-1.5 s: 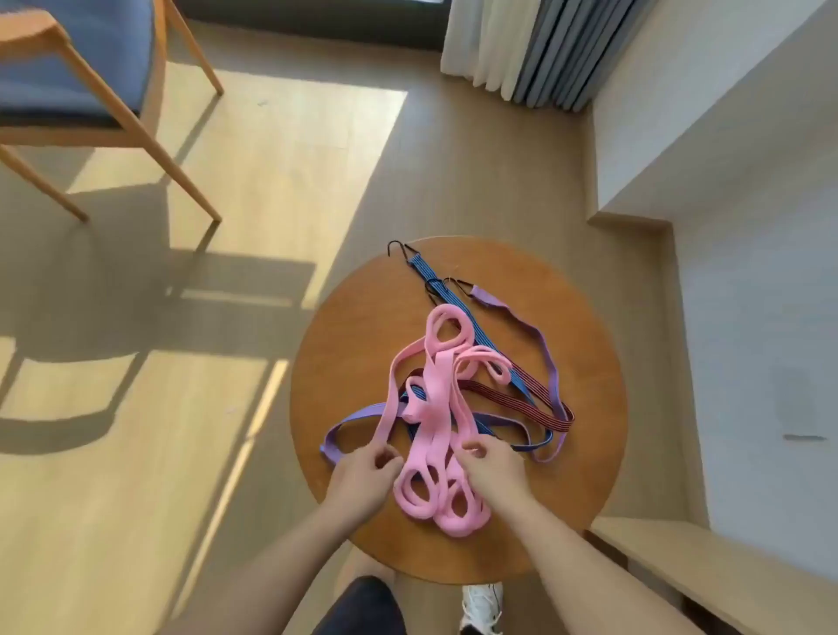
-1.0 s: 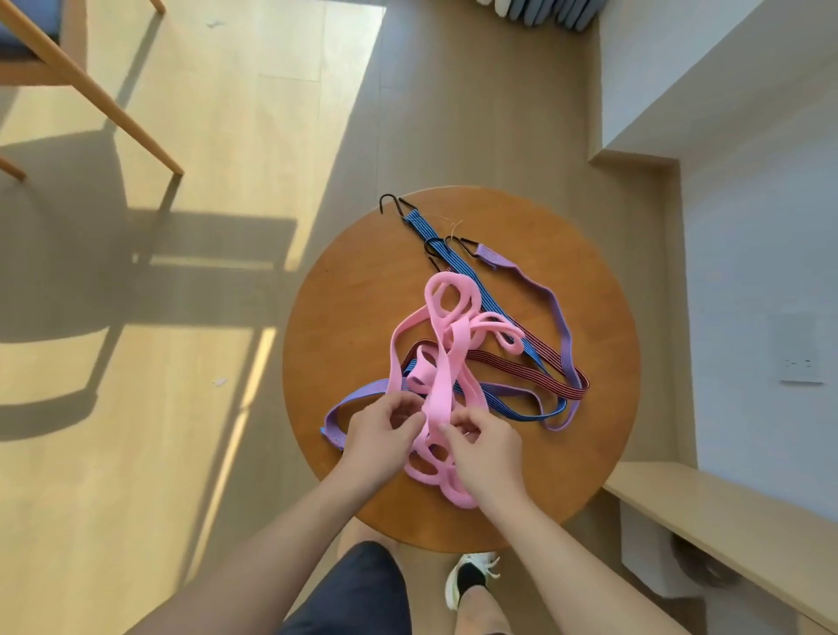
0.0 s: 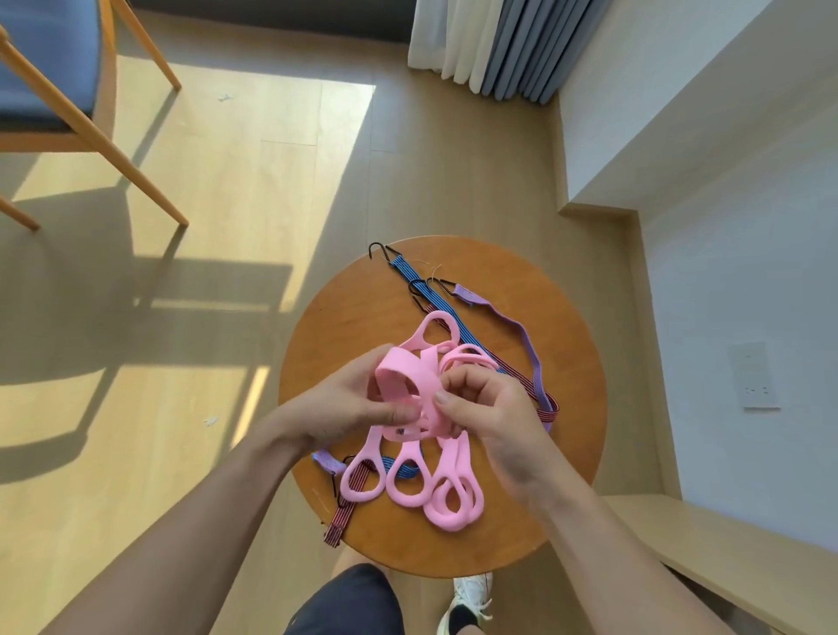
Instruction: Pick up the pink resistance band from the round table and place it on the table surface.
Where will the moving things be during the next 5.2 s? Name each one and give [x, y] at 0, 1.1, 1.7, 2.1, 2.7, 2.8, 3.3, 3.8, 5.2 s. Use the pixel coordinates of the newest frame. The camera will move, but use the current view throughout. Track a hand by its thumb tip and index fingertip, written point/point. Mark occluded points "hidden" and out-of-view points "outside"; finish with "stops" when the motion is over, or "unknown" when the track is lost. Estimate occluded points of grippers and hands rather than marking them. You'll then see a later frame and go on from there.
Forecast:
pink resistance band: [406, 382] [320, 437] [358, 446] [474, 390] outside outside outside outside outside
pink resistance band: [414, 465] [417, 410] [446, 406] [547, 432] hidden hidden outside outside outside
left hand: [419, 415]/[417, 380] [322, 402]/[345, 404] [402, 408]/[405, 394] [516, 411]/[528, 378] outside outside unknown
right hand: [433, 396]/[427, 397] [425, 410]/[430, 400] [449, 407]/[443, 402] [549, 433]/[537, 407] unknown

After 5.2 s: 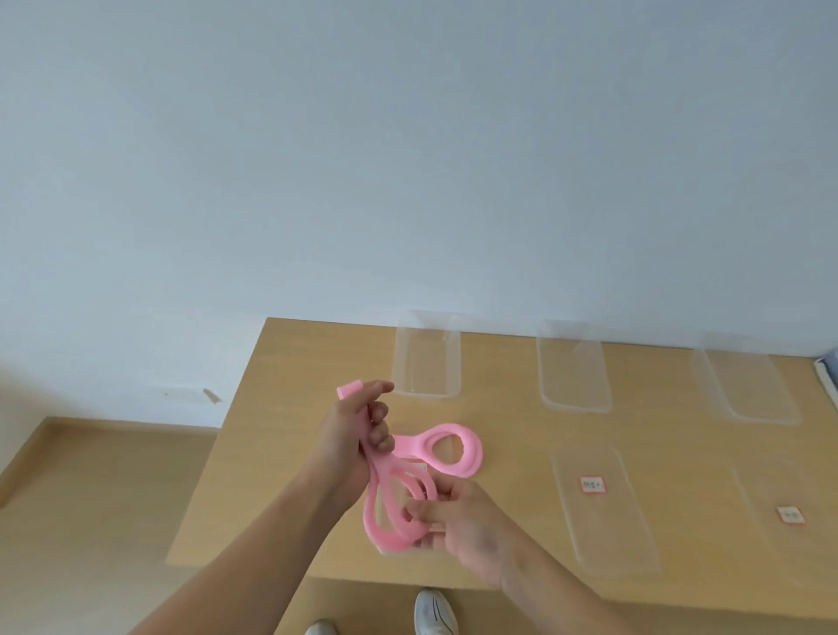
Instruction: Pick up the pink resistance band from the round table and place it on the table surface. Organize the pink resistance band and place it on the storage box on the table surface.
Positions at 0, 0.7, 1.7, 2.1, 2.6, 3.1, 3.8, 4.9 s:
pink resistance band: [382, 471] [404, 482] hidden hidden hidden hidden hidden hidden
left hand: [384, 390]/[392, 390] [353, 470]/[339, 461] outside outside outside outside outside unknown
right hand: [405, 511]/[401, 496] [448, 467]/[444, 448] outside outside outside outside outside outside

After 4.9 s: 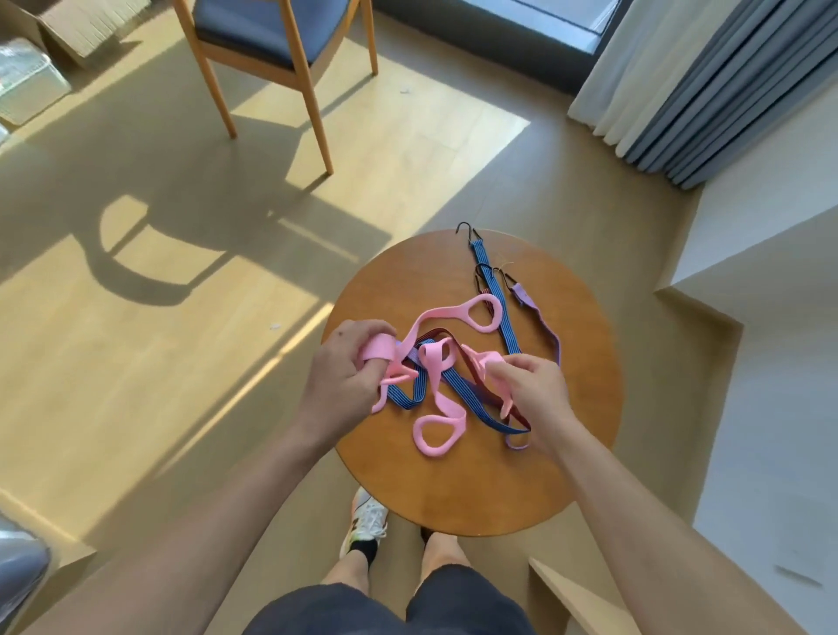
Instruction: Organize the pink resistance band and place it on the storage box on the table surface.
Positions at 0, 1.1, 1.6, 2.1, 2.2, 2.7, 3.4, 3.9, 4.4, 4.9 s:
pink resistance band: [385, 360] [803, 518] hidden hidden outside outside hidden hidden hidden hidden
pink resistance band: [491, 373] outside hidden outside outside outside outside outside stops
left hand: [375, 359]/[395, 340] outside unknown
right hand: [485, 360]/[484, 367] outside unknown

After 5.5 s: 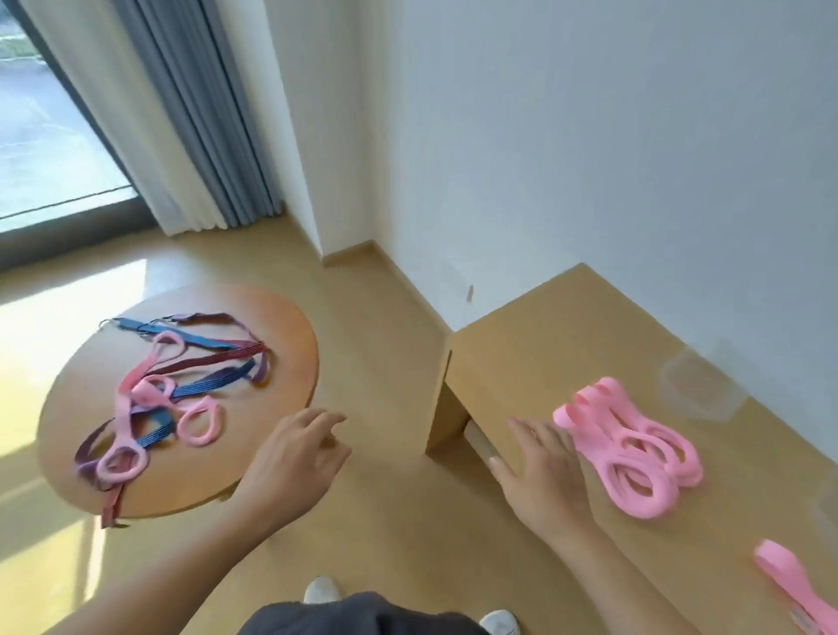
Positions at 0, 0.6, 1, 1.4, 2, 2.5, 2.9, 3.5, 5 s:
pink resistance band: [177, 406] [177, 406] [177, 406] [173, 401] [128, 377] [18, 407] outside outside [339, 414]
pink resistance band: [126, 395] [126, 395] [126, 395] [126, 395] [126, 395] [126, 395] [116, 401] [35, 336] [422, 343]
left hand: [348, 445]/[347, 413] [79, 493]/[70, 472] [74, 457]/[60, 454] [109, 428]/[99, 429] [126, 378]/[131, 375] [16, 402]/[15, 418] outside outside [443, 337]/[432, 357]
right hand: [494, 461]/[508, 425] [238, 414]/[242, 377] [182, 391]/[189, 374] [161, 408]/[174, 398] [119, 378]/[116, 381] [96, 373]/[97, 380] [123, 407]/[127, 409] [47, 329]/[51, 331] [452, 321]/[456, 321]

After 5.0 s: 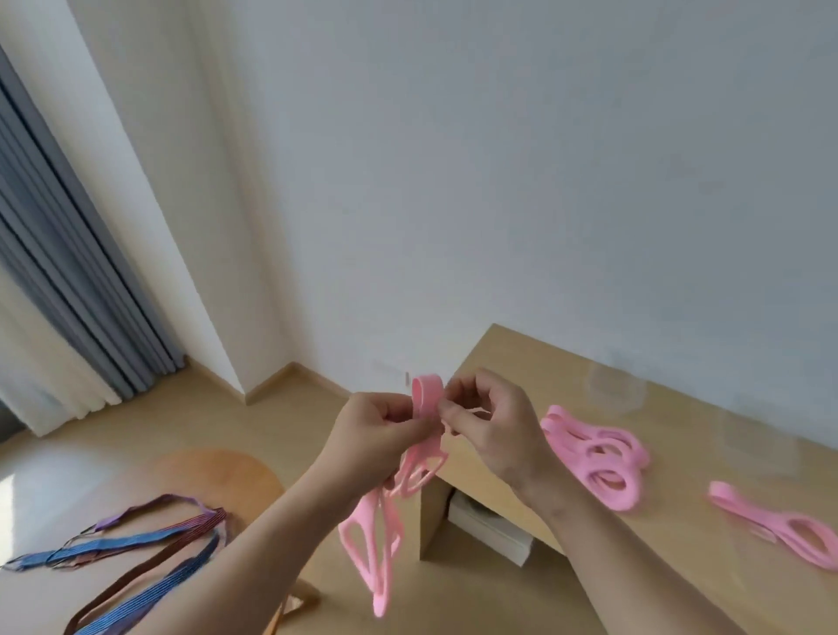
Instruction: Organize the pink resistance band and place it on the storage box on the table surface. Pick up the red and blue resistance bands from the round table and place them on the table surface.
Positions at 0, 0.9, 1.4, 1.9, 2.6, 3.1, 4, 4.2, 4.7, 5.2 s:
pink resistance band: [376, 524] [642, 490] [724, 528] outside outside outside [756, 541] hidden hidden hidden
pink resistance band: [426, 429] [691, 524] [751, 541] [766, 537] [766, 537] [766, 537] [766, 537] hidden hidden hidden
left hand: [437, 418]/[436, 438] [658, 475]/[656, 466] [731, 505]/[711, 489] [825, 481]/[810, 486] [761, 485]/[795, 469] [732, 538]/[733, 524] [426, 559]/[412, 538] [282, 633]/[267, 612] outside outside
right hand: [440, 403]/[444, 402] [766, 562]/[764, 531] outside [802, 561]/[787, 533] [824, 585]/[819, 560] outside [536, 516]/[532, 490] [424, 538]/[420, 506] [236, 576]/[227, 549] [188, 543]/[185, 528]

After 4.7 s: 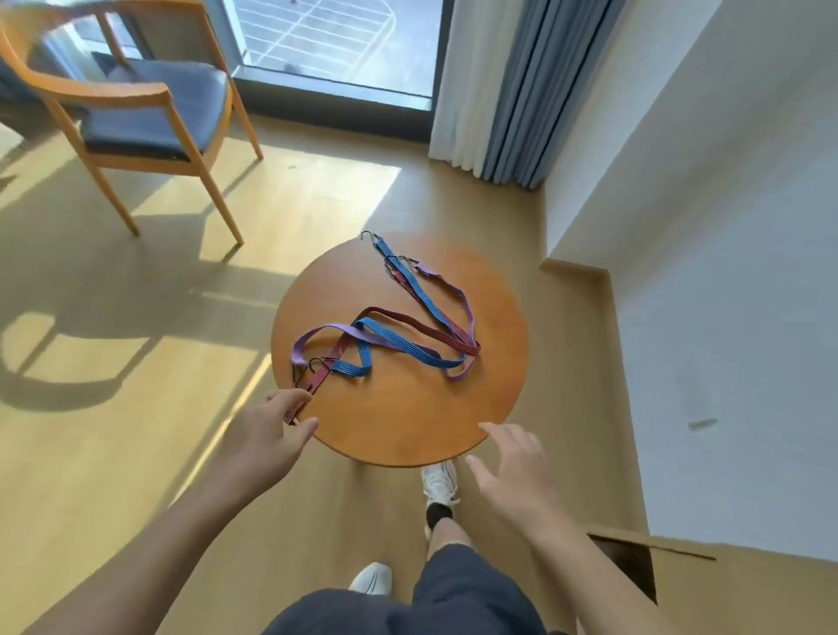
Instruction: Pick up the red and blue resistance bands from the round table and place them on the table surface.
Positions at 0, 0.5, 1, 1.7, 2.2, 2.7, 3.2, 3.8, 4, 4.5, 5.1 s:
red striped elastic strap: [432, 333] [432, 333] [446, 313] [449, 213] [472, 165] [408, 197] [373, 215] [358, 224] [350, 216] [361, 202] [383, 108]
blue striped elastic strap: [426, 356] [426, 356] [426, 356] [426, 356] [453, 359] [446, 390] [444, 382] [430, 366] stops
purple elastic strap: [466, 360] [466, 360] [466, 360] [466, 360] [473, 342] [461, 370] [445, 367] stops
left hand: [317, 419]/[312, 399] [358, 357]/[349, 348] [389, 333]/[382, 326] [414, 257]/[409, 227] [469, 238]/[461, 187] [427, 182]/[450, 193] [394, 188]/[406, 206] [379, 188]/[388, 210] [371, 179]/[379, 201] [372, 149]/[385, 175] [362, 29]/[398, 67]
right hand: [471, 452]/[481, 419] [454, 355]/[460, 339] [460, 324]/[464, 325] [466, 177]/[466, 179] [464, 163]/[464, 162] [438, 291]/[439, 276] [422, 305]/[422, 300] [453, 287]/[442, 281] [470, 283]/[458, 276] [431, 272]/[424, 266] [390, 239]/[394, 256]

